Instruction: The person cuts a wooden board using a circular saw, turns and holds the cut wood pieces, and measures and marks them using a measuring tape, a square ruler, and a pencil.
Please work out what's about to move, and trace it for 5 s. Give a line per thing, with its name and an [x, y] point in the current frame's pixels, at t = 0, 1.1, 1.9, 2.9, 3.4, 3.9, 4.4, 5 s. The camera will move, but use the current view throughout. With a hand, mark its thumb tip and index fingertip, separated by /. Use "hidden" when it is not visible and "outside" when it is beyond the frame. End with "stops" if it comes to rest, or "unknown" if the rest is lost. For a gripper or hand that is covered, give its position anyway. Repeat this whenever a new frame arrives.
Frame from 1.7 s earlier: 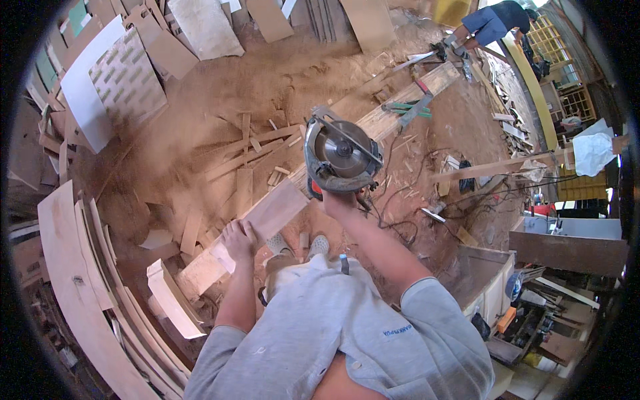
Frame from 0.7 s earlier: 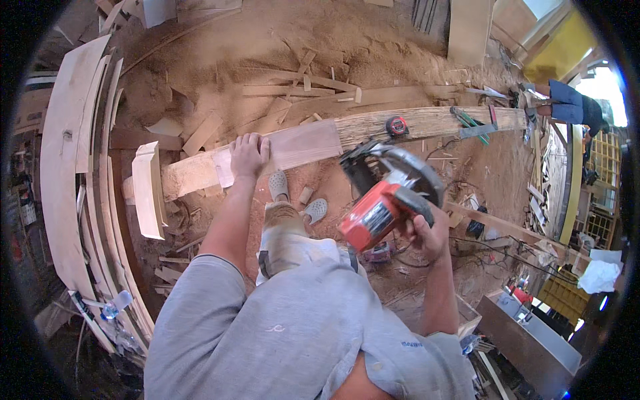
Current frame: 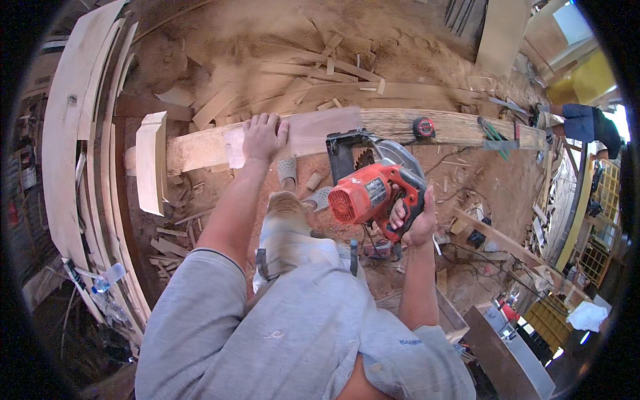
red circular saw: [378, 185] [377, 175] [378, 176] [377, 175] [376, 172] stops
right hand: [434, 188]/[396, 188] [437, 179]/[399, 185] [436, 181]/[403, 190] [437, 180]/[403, 188] [436, 176]/[402, 186] [437, 174]/[403, 183] stops

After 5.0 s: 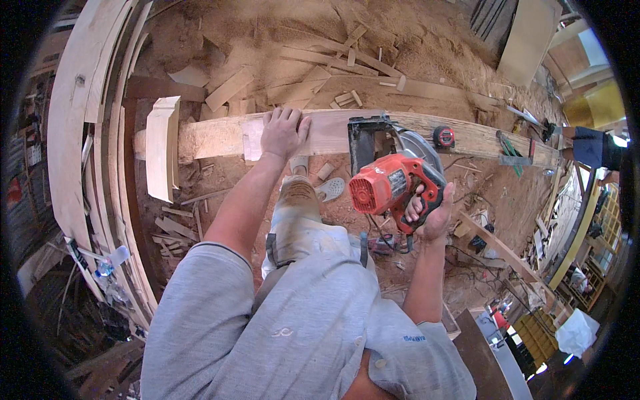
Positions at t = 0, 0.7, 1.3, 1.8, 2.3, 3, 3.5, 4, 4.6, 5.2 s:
red circular saw: [396, 174] [395, 171] [394, 168] [394, 165] [394, 161] [395, 155] [395, 151] [396, 148] stops
right hand: [455, 184]/[421, 190] [456, 180]/[421, 185] [456, 178]/[420, 183] [455, 176]/[420, 181] [456, 172]/[421, 177] [457, 165]/[421, 169] [458, 161]/[422, 165] [458, 157]/[422, 161] [458, 153]/[423, 157] [457, 150]/[419, 152]

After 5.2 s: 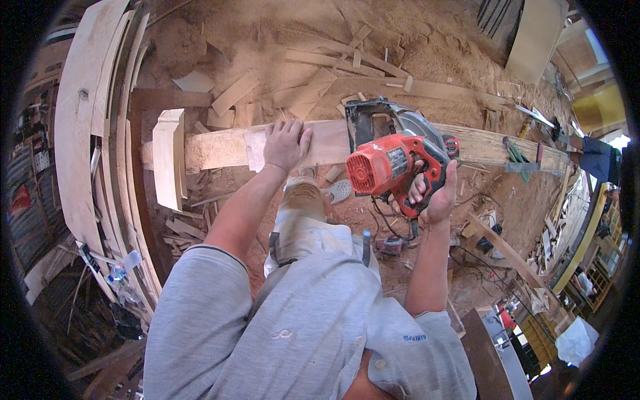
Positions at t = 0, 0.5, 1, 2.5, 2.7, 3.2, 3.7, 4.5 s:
red circular saw: [397, 155] [395, 161] [396, 181] [398, 156] [398, 154] [397, 151] [396, 150] [395, 144]
right hand: [459, 162]/[421, 163] [459, 167]/[418, 170] [456, 193]/[419, 195] [461, 165]/[425, 169] [461, 164]/[425, 168] [460, 162]/[424, 165] [460, 159]/[423, 163] [459, 153]/[422, 157]

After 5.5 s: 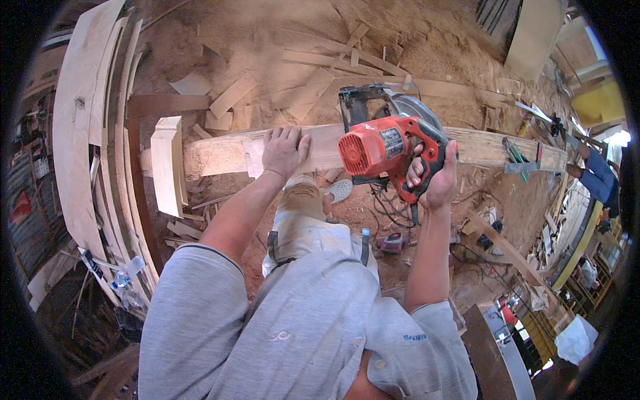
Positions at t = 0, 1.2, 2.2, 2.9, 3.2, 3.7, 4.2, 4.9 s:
red circular saw: [392, 142] [390, 128] [394, 179] [399, 224] [442, 237] [511, 164] stops
short wooden board: [322, 147] [325, 147] [325, 144] [329, 141] [331, 139] [331, 144] [326, 142] [337, 128]
left hand: [308, 138]/[298, 132] [310, 135]/[299, 132] [308, 129]/[298, 127] [308, 129]/[297, 126] [302, 129]/[293, 125] [304, 132]/[296, 128] [300, 132]/[292, 126] [323, 162]/[318, 110]
right hand: [459, 143]/[420, 148] [460, 122]/[418, 127] [458, 184]/[421, 188] [453, 238]/[418, 237] [450, 257]/[455, 245] [490, 167]/[506, 160] [468, 167]/[482, 154] [455, 172]/[483, 163]

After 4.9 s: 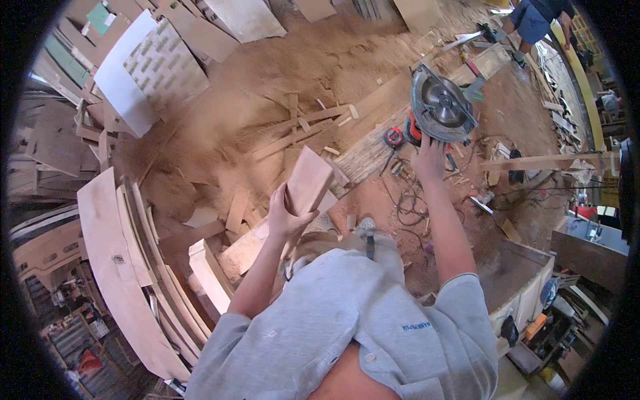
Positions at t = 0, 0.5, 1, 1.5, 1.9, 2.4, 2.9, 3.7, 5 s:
short wooden board: [306, 186] [254, 188] [271, 180] [275, 173] [283, 189] [285, 210] [302, 229] [306, 214] [304, 211]
red and black tape measure: [394, 137] [394, 137] [394, 137] [394, 137] [394, 137] [394, 137] [394, 137] [394, 137] [322, 202]
left hand: [311, 214]/[287, 183] [231, 229]/[282, 164] [266, 229]/[281, 162] [283, 191]/[268, 166] [247, 193]/[205, 181] [244, 231]/[231, 212] [266, 239]/[261, 235] [263, 239]/[263, 242] [286, 240]/[285, 236]
right hand: [415, 150]/[427, 124] [392, 161]/[411, 133] [337, 204]/[346, 167] [298, 231]/[296, 191] [316, 220]/[307, 198] [335, 213]/[318, 197] [330, 209]/[316, 197] [352, 156]/[362, 140] [322, 213]/[320, 200]

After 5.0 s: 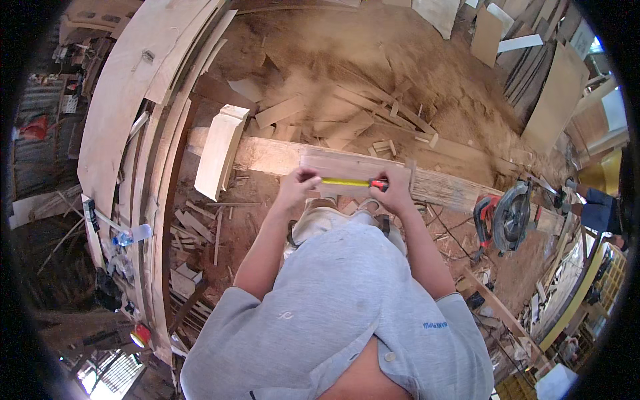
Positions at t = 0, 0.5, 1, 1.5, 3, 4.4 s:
red and black tape measure: [380, 184] [412, 186] [416, 193] [411, 189] [423, 194] [423, 194]
dark pencil: hidden hidden hidden hidden [535, 208] [417, 203]
left hand: [321, 181]/[321, 176] [303, 171]/[297, 164] [358, 181]/[360, 171] [368, 177]/[366, 170] [355, 177]/[350, 164] [381, 183]/[374, 158]
right hand: [372, 192]/[378, 180] [406, 189]/[414, 181] [407, 190]/[416, 190] [401, 185]/[411, 184] [533, 205]/[534, 203] [407, 197]/[406, 192]

